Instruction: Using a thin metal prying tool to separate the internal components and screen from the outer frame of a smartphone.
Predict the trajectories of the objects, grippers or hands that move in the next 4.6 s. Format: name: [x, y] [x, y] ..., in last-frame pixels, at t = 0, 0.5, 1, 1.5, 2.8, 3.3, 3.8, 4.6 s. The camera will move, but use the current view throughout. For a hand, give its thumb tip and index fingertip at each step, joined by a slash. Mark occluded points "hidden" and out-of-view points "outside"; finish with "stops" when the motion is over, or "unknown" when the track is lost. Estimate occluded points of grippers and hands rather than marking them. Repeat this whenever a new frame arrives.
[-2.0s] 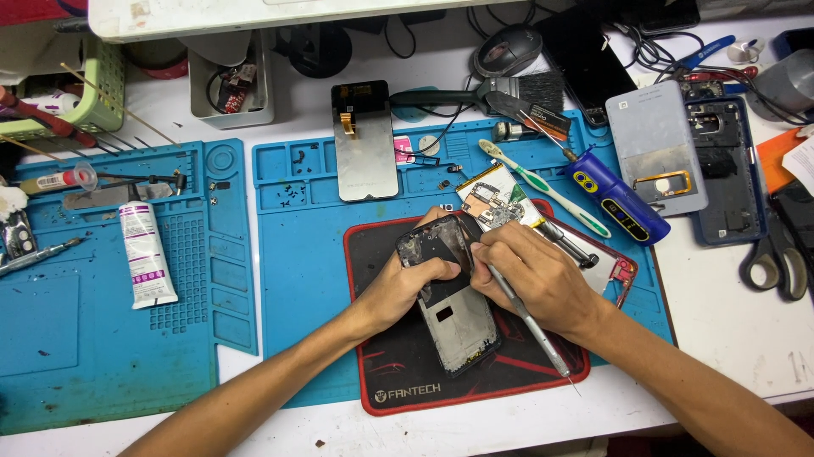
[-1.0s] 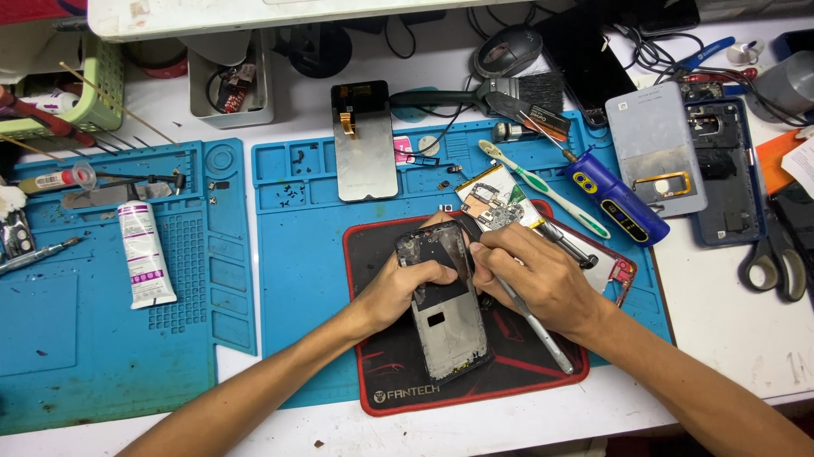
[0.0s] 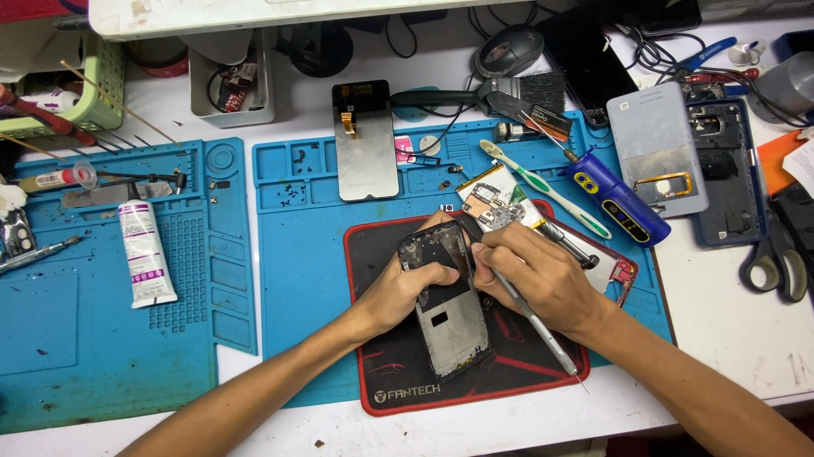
smartphone frame with grey metal plate: [444, 300] [442, 301] [440, 302] [428, 306] [440, 291] [440, 292] [438, 293] [436, 300]
thin silver metal prying knife: [528, 314] [535, 315] [530, 311] [547, 294] [546, 296] [545, 296] [545, 297] [567, 285]
left hand: [454, 274]/[466, 259] [453, 273]/[461, 256] [468, 272]/[476, 263] [468, 278]/[467, 266] [476, 255]/[465, 237] [475, 256]/[466, 239] [473, 256]/[461, 239] [470, 271]/[468, 252]
right hand: [478, 256]/[485, 265] [483, 256]/[489, 268] [479, 257]/[488, 268] [483, 250]/[486, 259] [492, 250]/[499, 256] [491, 251]/[499, 257] [490, 251]/[498, 257] [500, 252]/[505, 254]

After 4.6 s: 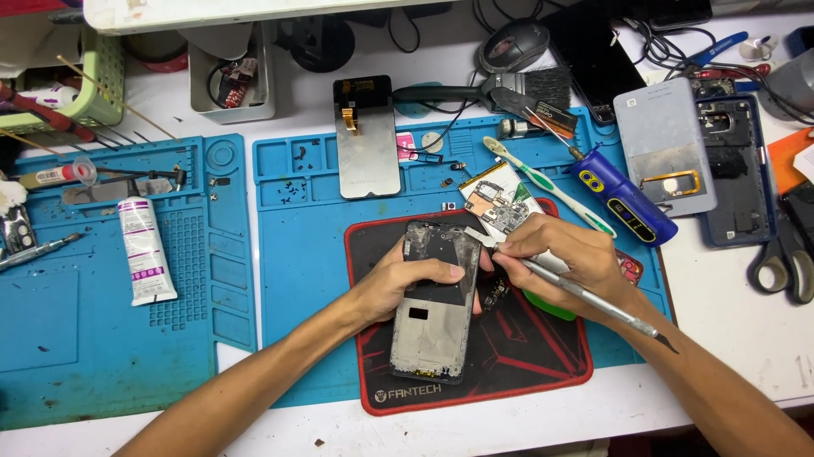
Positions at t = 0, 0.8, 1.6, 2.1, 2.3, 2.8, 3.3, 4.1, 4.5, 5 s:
thin silver metal prying knife: [568, 287] [567, 287] [564, 291] [567, 289] [584, 292] [589, 293] [584, 295] [550, 272] [576, 266] [576, 268]
left hand: [469, 273]/[467, 253] [469, 278]/[475, 264] [473, 281]/[468, 255] [462, 282]/[461, 256] [465, 280]/[465, 254] [465, 281]/[467, 260] [471, 282]/[473, 267] [491, 297]/[481, 272] [478, 290]/[486, 275] [473, 279]/[479, 267]
right hand: [500, 254]/[506, 255] [496, 253]/[502, 259] [492, 257]/[500, 265] [492, 256]/[499, 262] [503, 261]/[515, 266] [503, 256]/[518, 264] [500, 260]/[513, 265] [479, 253]/[483, 228] [523, 212]/[523, 237] [512, 217]/[505, 239]

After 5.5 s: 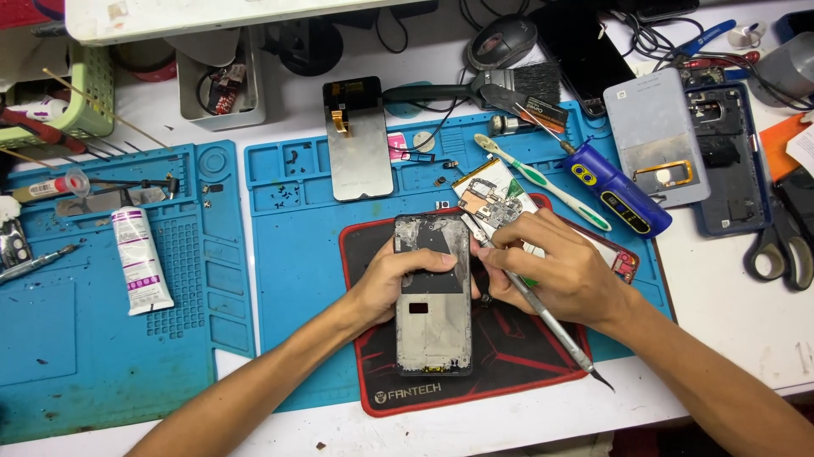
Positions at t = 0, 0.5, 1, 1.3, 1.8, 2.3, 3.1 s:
thin silver metal prying knife: [537, 305] [541, 299] [547, 290] [547, 290] [558, 288] [576, 286] [585, 278]
left hand: [472, 260]/[461, 244] [476, 259]/[464, 242] [475, 258]/[460, 242] [475, 258]/[461, 241] [473, 267]/[461, 248] [461, 264]/[460, 248] [460, 272]/[459, 253]
right hand: [490, 253]/[494, 265] [490, 257]/[493, 263] [489, 253]/[493, 257] [489, 253]/[491, 258] [488, 248]/[486, 253] [506, 247]/[506, 253] [507, 252]/[509, 253]

